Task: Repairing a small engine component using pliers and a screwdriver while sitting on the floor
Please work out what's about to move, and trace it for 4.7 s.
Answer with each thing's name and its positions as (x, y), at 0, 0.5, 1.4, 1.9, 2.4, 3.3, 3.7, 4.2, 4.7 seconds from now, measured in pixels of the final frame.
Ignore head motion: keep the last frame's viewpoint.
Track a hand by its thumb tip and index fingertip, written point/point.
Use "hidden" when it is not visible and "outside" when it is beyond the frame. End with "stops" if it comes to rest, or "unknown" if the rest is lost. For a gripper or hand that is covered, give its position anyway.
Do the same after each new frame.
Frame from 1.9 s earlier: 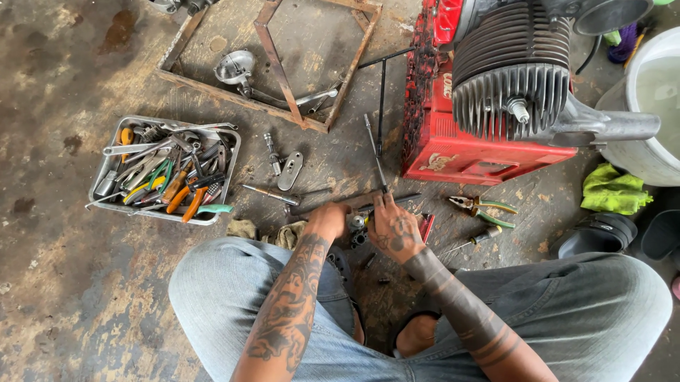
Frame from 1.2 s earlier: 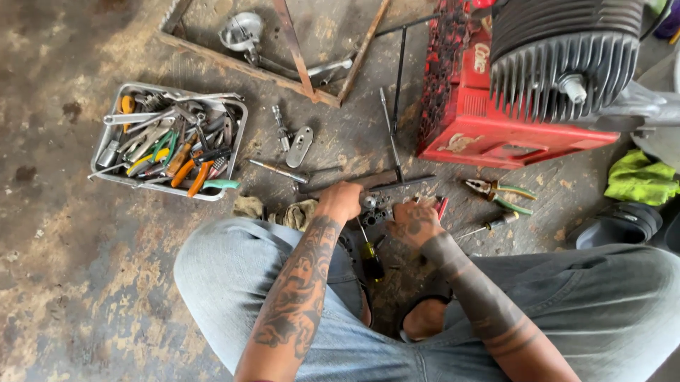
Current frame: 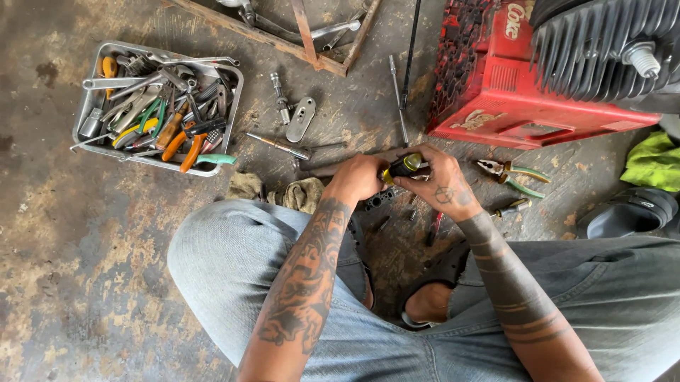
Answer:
yellow and black screwdriver: (399, 168) (393, 171) (391, 176) (390, 176) (390, 177) (388, 179) stops
left hand: (386, 187)/(386, 172) (389, 187)/(390, 172) (379, 189)/(375, 179) (381, 189)/(373, 179) (383, 189)/(374, 178) (379, 191)/(371, 180) (382, 193)/(372, 181) (360, 188)/(358, 182) (357, 177)/(358, 173)
right hand: (397, 182)/(402, 154) (388, 190)/(387, 154) (387, 195)/(384, 158) (390, 195)/(384, 159) (390, 196)/(383, 157) (392, 197)/(382, 161) (386, 198)/(383, 160) (387, 202)/(372, 162) (378, 191)/(384, 163)

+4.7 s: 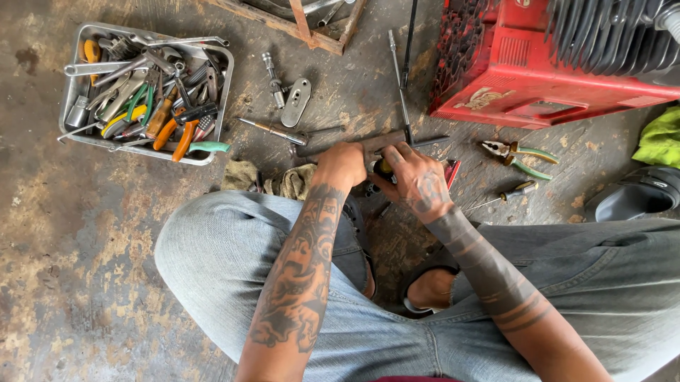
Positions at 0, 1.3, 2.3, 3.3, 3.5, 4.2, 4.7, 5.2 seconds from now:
yellow and black screwdriver: (384, 168) (387, 169) hidden (382, 175) (381, 181) (378, 181) stops
small metal carburetor: (370, 186) (374, 186) (372, 182) (384, 181) stops
left hand: (355, 165)/(356, 161) (357, 169)/(359, 163) (372, 207)/(357, 173) (381, 199)/(367, 172) stops
right hand: (377, 180)/(382, 151) (384, 176)/(381, 149) (388, 189)/(376, 177) (409, 186)/(385, 178) (406, 187)/(380, 173) (397, 191)/(381, 179) (396, 193)/(379, 173) (386, 193)/(377, 176)

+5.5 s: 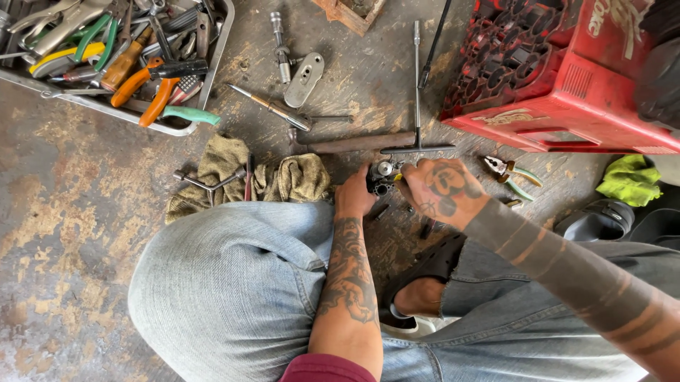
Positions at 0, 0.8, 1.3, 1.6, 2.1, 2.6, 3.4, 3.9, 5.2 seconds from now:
yellow and black screwdriver: (399, 178) (398, 183) (397, 186) (402, 178) (400, 180) (404, 183) (397, 179) hidden (386, 194)
right hand: (402, 189)/(406, 175) (422, 193)/(405, 174) (414, 193)/(413, 180) (410, 185)/(416, 165) (414, 192)/(409, 168) (417, 187)/(420, 180) (408, 189)/(405, 187) (408, 191)/(408, 190) (410, 198)/(407, 184)

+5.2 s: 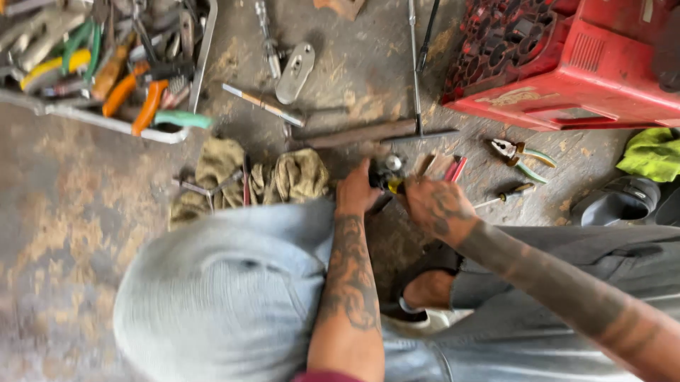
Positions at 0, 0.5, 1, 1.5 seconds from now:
yellow and black screwdriver: (395, 186) (504, 178) (479, 172) (446, 177)
small metal carburetor: (386, 172) (405, 174) (403, 171) (386, 175)
left hand: (381, 190)/(365, 158) (374, 126)/(371, 117) (373, 176)/(394, 146) (368, 185)/(367, 152)
right hand: (421, 190)/(417, 175) (526, 176)/(528, 163) (488, 185)/(496, 172) (458, 189)/(459, 177)

